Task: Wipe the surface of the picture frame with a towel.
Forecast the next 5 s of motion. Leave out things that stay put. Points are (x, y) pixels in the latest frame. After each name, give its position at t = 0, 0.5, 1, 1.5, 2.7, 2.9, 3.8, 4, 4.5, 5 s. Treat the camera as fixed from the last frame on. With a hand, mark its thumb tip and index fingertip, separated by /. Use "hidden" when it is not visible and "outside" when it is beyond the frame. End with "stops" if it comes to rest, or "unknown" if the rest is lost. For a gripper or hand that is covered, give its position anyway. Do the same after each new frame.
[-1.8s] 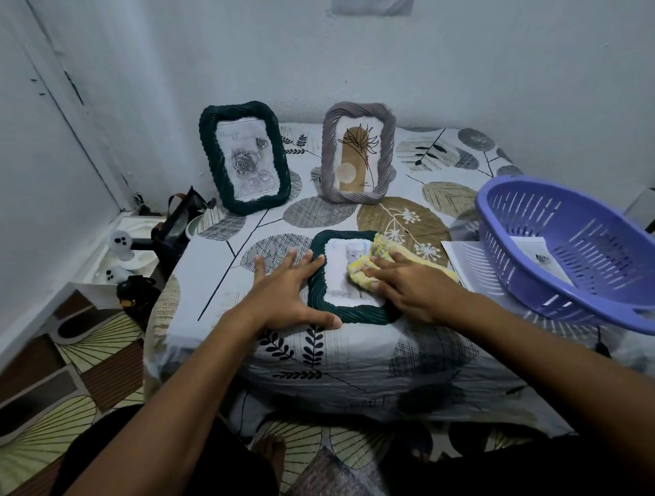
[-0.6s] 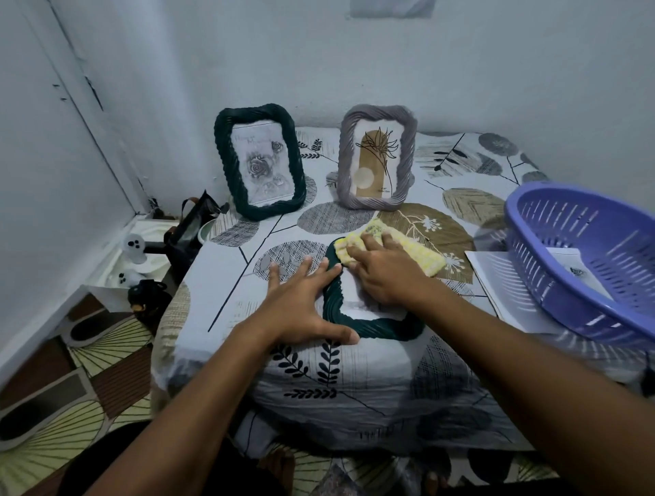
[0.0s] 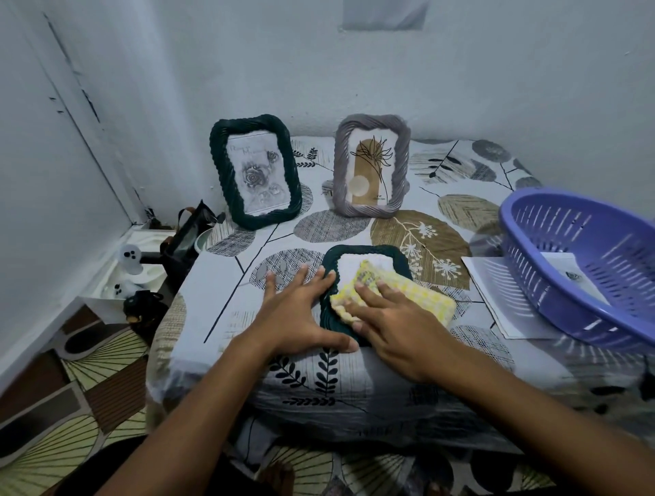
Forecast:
yellow checked towel: (394, 295) (420, 294) (412, 256) (419, 281) (374, 257) (320, 264) (238, 289) (245, 286) (226, 283) (226, 283)
green picture frame with cat picture: (366, 291) (366, 291) (366, 291) (366, 291) (366, 291) (366, 291) (366, 291) (366, 291) (373, 293) (371, 278)
left hand: (359, 348)/(337, 266) (358, 347)/(337, 266) (358, 344)/(338, 267) (360, 345)/(339, 265) (348, 254)/(338, 237) (310, 269)/(289, 246) (223, 280)/(203, 254) (247, 263)/(237, 245) (353, 279)/(333, 258) (335, 264)/(333, 249)
right hand: (352, 316)/(339, 293) (388, 315)/(374, 296) (377, 265)/(370, 252) (384, 299)/(374, 281) (400, 222)/(359, 224) (342, 236)/(315, 236) (250, 278)/(269, 278) (286, 258)/(298, 249) (431, 269)/(417, 264) (412, 276)/(412, 256)

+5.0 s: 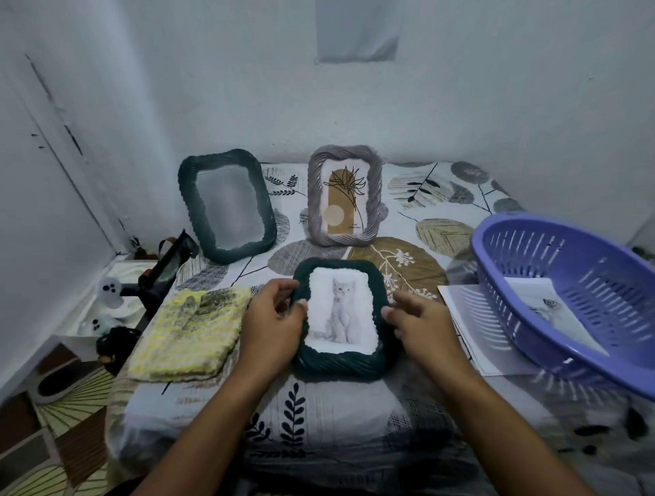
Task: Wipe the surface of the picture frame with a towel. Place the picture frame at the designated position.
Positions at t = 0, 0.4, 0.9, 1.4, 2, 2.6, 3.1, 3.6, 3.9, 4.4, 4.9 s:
green picture frame with cat picture: (341, 316) (353, 250) (428, 185) (445, 184) (446, 200) (446, 207) (446, 206) (459, 200) stops
purple plastic basket: (568, 302) (568, 302) (568, 302) (568, 302) (568, 302) (568, 302) (568, 302) (568, 302) (568, 302) (581, 297) (585, 298)
left hand: (304, 302)/(301, 286) (301, 251)/(293, 219) (390, 144)/(407, 161) (419, 133)/(435, 161) (426, 153)/(435, 177) (423, 163)/(433, 183) (425, 150)/(421, 179) (431, 197)/(432, 204) (453, 302)/(449, 310) (460, 297)/(458, 314) (470, 300)/(487, 317)
right hand: (383, 312)/(384, 290) (409, 234)/(395, 240) (493, 132)/(460, 160) (503, 131)/(470, 155) (491, 152)/(478, 174) (488, 158)/(482, 174) (496, 144)/(483, 168) (509, 210)/(514, 228) (502, 303)/(517, 313) (504, 321)/(511, 318) (505, 321)/(509, 316)

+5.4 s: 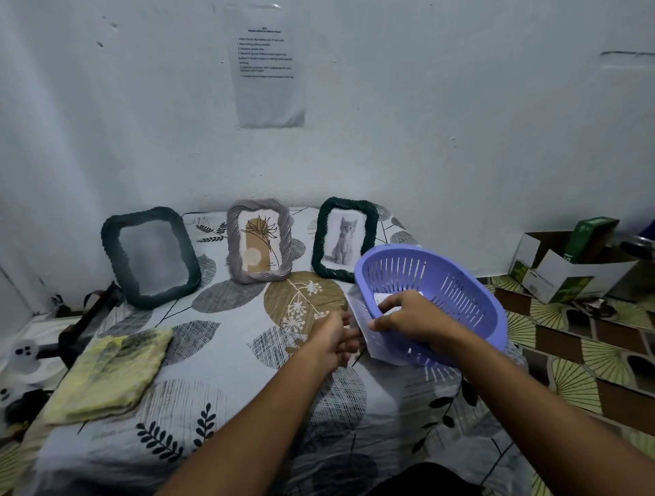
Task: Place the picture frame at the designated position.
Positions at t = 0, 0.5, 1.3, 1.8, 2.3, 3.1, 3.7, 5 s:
stack of paper prints: (376, 329) (373, 333) (299, 284) (278, 275) (264, 284) (331, 290) (415, 291) (412, 318)
left hand: (348, 321)/(354, 322) (359, 338)/(363, 331) (271, 300)/(275, 294) (261, 270)/(273, 276) (247, 282)/(255, 277) (306, 285)/(310, 272) (374, 277)/(350, 264) (361, 294)/(348, 290)
right hand: (369, 325)/(372, 323) (367, 321)/(378, 326) (320, 274)/(318, 280) (276, 292)/(268, 299) (255, 299)/(257, 287) (353, 293)/(349, 283) (435, 292)/(436, 283) (421, 285)/(434, 290)

